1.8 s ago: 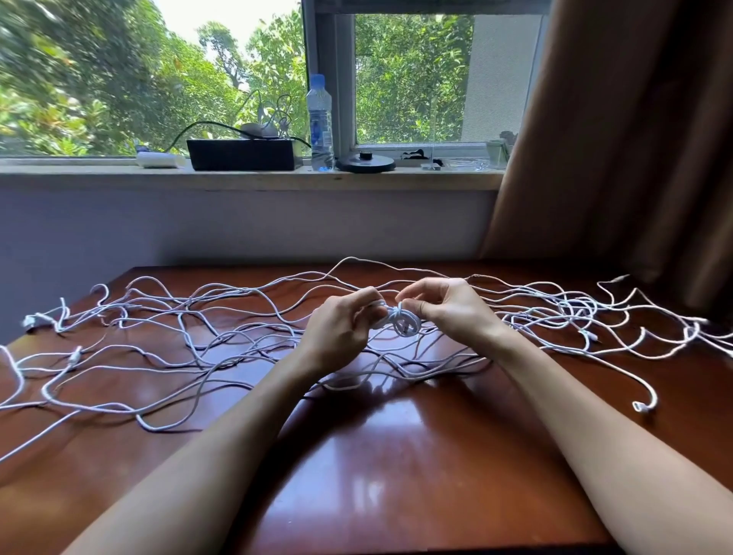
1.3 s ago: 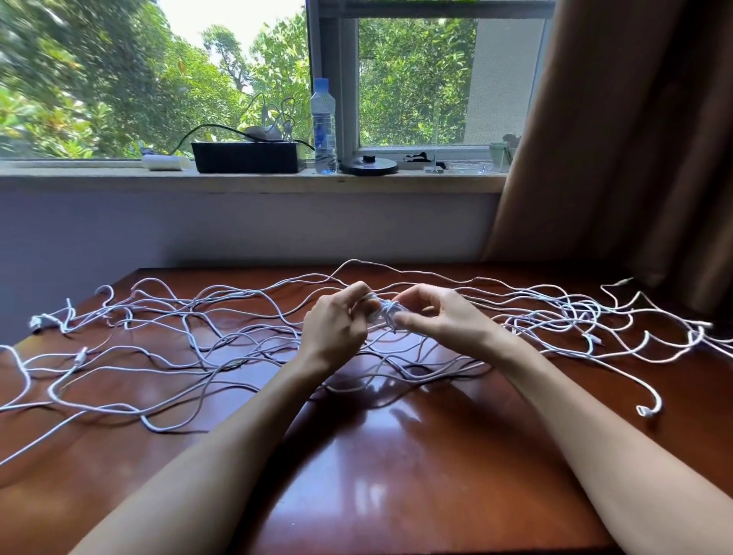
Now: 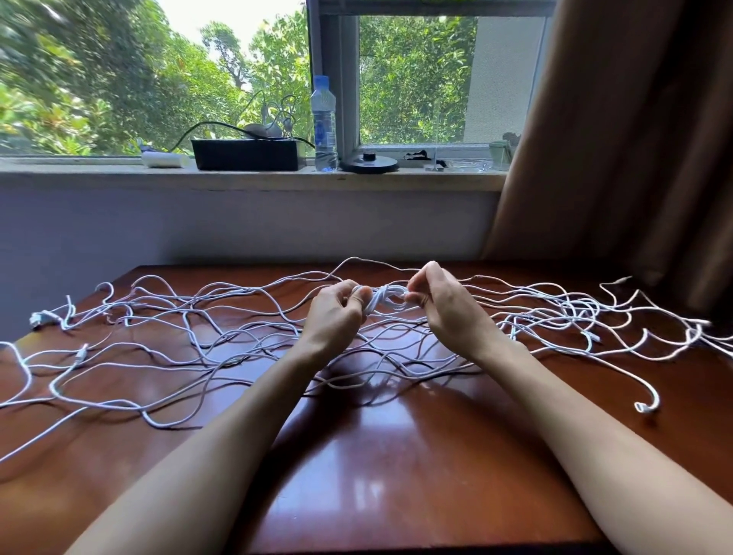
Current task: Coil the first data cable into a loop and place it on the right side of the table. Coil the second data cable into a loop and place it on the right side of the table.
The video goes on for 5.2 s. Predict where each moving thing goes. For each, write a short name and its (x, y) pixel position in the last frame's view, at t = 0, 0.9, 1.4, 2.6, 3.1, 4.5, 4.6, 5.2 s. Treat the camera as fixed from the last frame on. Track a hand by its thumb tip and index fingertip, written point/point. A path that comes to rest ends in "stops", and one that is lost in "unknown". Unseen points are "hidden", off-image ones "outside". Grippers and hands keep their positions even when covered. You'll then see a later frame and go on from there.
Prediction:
white data cable: (386, 298) (374, 300) (382, 304) (580, 296) outside outside outside outside
white data cable: hidden hidden hidden hidden hidden (679, 328) (663, 322) (681, 315)
left hand: (367, 288)/(368, 305) (351, 287)/(352, 307) (356, 294)/(360, 310) (564, 309)/(556, 294) (727, 335)/(709, 323) (674, 323)/(678, 325) (654, 318)/(658, 320) (671, 308)/(676, 311)
right hand: (414, 294)/(414, 291) (399, 300)/(404, 311) (402, 312)/(398, 295) (610, 306)/(601, 287) outside outside outside outside

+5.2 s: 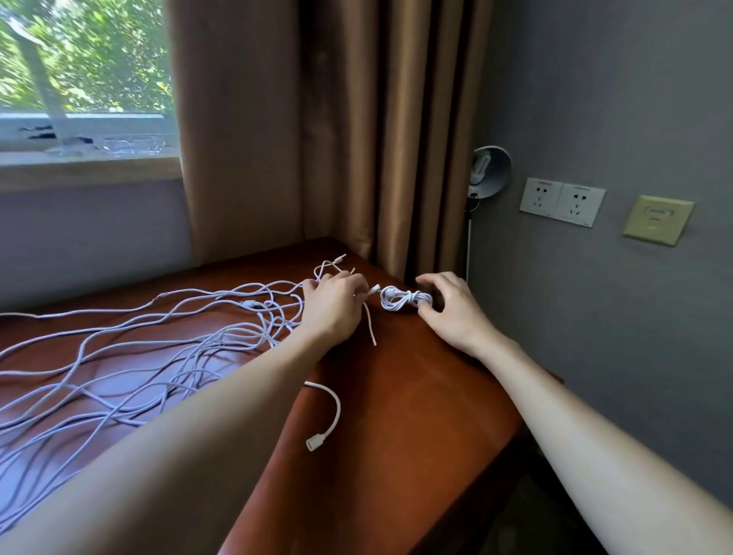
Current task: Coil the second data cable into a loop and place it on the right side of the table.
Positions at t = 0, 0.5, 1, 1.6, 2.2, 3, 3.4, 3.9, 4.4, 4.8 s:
white data cable: (404, 299) (388, 306) stops
white data cable: (369, 292) (351, 298) (337, 305) (339, 311) (332, 316) (320, 284) (220, 287) outside outside outside
left hand: (360, 288)/(366, 288) (350, 300)/(359, 298) (330, 312)/(346, 302) (330, 314)/(340, 299) (340, 328)/(332, 317) (322, 289)/(310, 296) (196, 289)/(208, 298) outside outside outside
right hand: (421, 304)/(416, 281) (365, 284)/(360, 288) (359, 303)/(351, 276) (351, 323)/(342, 300) (359, 315)/(344, 314) (346, 272)/(344, 272) (262, 282)/(258, 278) (6, 370)/outside outside outside

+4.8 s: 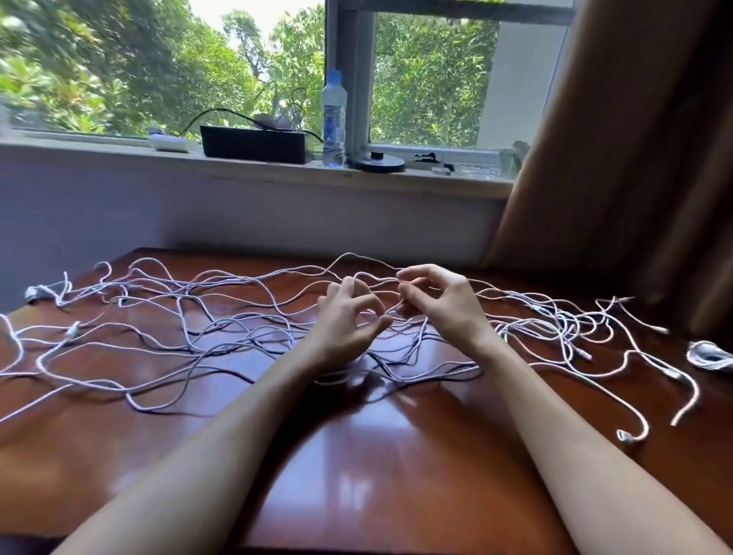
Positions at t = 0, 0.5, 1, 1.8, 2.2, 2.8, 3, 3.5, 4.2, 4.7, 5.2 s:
white data cable: (376, 284) (380, 279) (371, 272) (375, 273) (377, 288) (353, 291) (343, 302) (341, 309) (339, 307) (352, 303) (365, 302)
left hand: (395, 319)/(384, 322) (375, 297)/(377, 303) (345, 270)/(354, 279) (357, 275)/(365, 290) (357, 281)/(362, 285) (304, 252)/(330, 244) (281, 247)/(332, 248) (297, 251)/(332, 237) (300, 265)/(326, 247) (343, 275)/(342, 236) (374, 310)/(350, 326)
right hand: (401, 288)/(399, 279) (402, 291)/(397, 295) (401, 287)/(403, 282) (400, 292)/(395, 285) (408, 284)/(413, 284) (398, 308)/(391, 304) (378, 322)/(371, 318) (362, 329)/(351, 323) (369, 319)/(359, 310) (391, 301)/(380, 297) (395, 288)/(407, 286)

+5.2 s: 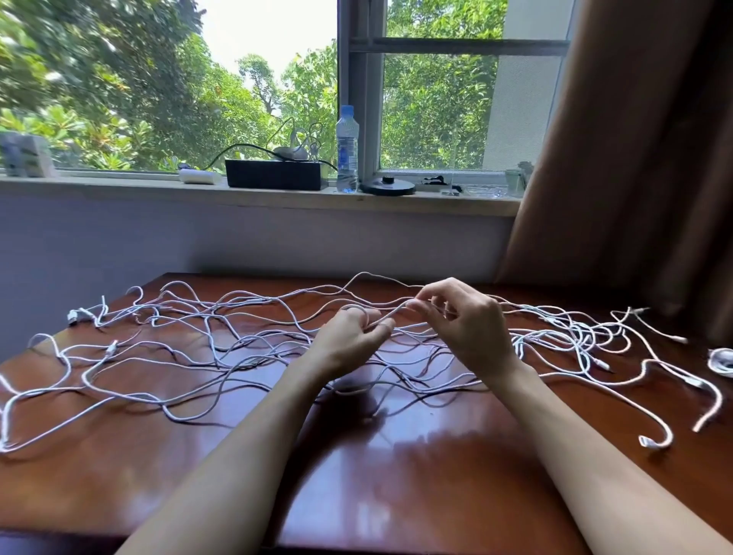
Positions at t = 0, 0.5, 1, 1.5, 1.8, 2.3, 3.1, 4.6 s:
white data cable: (384, 315) (376, 285) (375, 296) (359, 322) (354, 321) (380, 304) (387, 282) (364, 308)
left hand: (392, 323)/(369, 339) (362, 291)/(355, 323) (336, 276)/(332, 304) (319, 269)/(338, 267) (334, 272)/(354, 275) (371, 291)/(381, 294) (359, 281)/(372, 330) (328, 267)/(347, 259)
right hand: (412, 300)/(423, 298) (430, 303)/(424, 296) (411, 306)/(418, 307) (383, 346)/(377, 339) (395, 320)/(381, 309) (410, 298)/(405, 282) (403, 310)/(397, 311) (390, 327)/(377, 318)

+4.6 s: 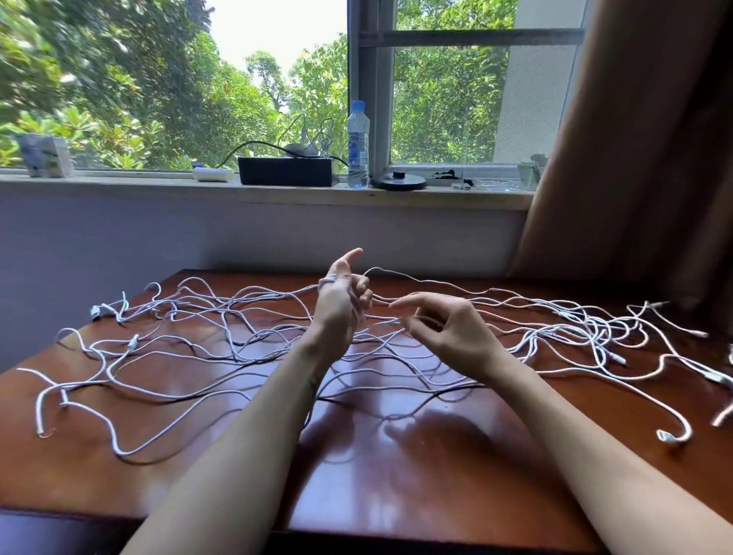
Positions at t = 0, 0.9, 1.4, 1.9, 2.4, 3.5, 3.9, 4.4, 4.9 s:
white data cable: (378, 302) (400, 298) (403, 289) (395, 282) (389, 300) (375, 318) (392, 303) (393, 304) (393, 277)
left hand: (342, 262)/(361, 254) (402, 311)/(389, 324) (385, 290)/(398, 333) (358, 278)/(377, 304) (337, 274)/(347, 284) (357, 291)/(353, 254) (382, 301)/(388, 276) (402, 306)/(396, 309) (381, 290)/(400, 322)
right hand: (404, 320)/(391, 312) (432, 284)/(440, 269) (431, 291)/(429, 289) (436, 287)/(430, 291) (428, 303)/(427, 307) (418, 301)/(409, 295) (431, 289)/(423, 274) (428, 291)/(442, 286) (432, 290)/(436, 296)

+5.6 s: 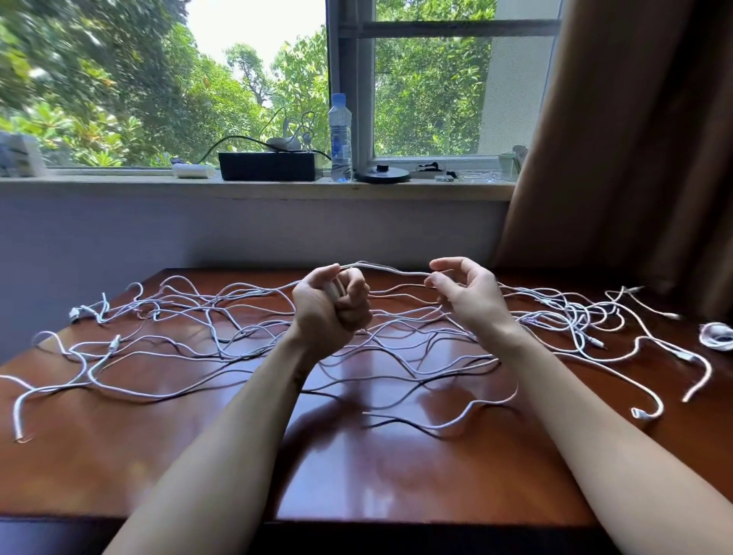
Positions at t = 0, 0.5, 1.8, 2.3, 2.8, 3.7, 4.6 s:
white data cable: (372, 268) (326, 298) (363, 297) (365, 275) (346, 285) (309, 281) (332, 282)
left hand: (344, 270)/(353, 293) (289, 262)/(317, 257) (394, 309)/(379, 318) (368, 279)/(373, 311) (354, 268)/(361, 301) (307, 260)/(328, 244) (353, 264)/(350, 247)
right hand: (434, 276)/(432, 268) (387, 329)/(389, 332) (412, 276)/(428, 273) (405, 288)/(410, 289) (420, 284)/(418, 281) (393, 334)/(385, 321) (398, 298)/(401, 280)

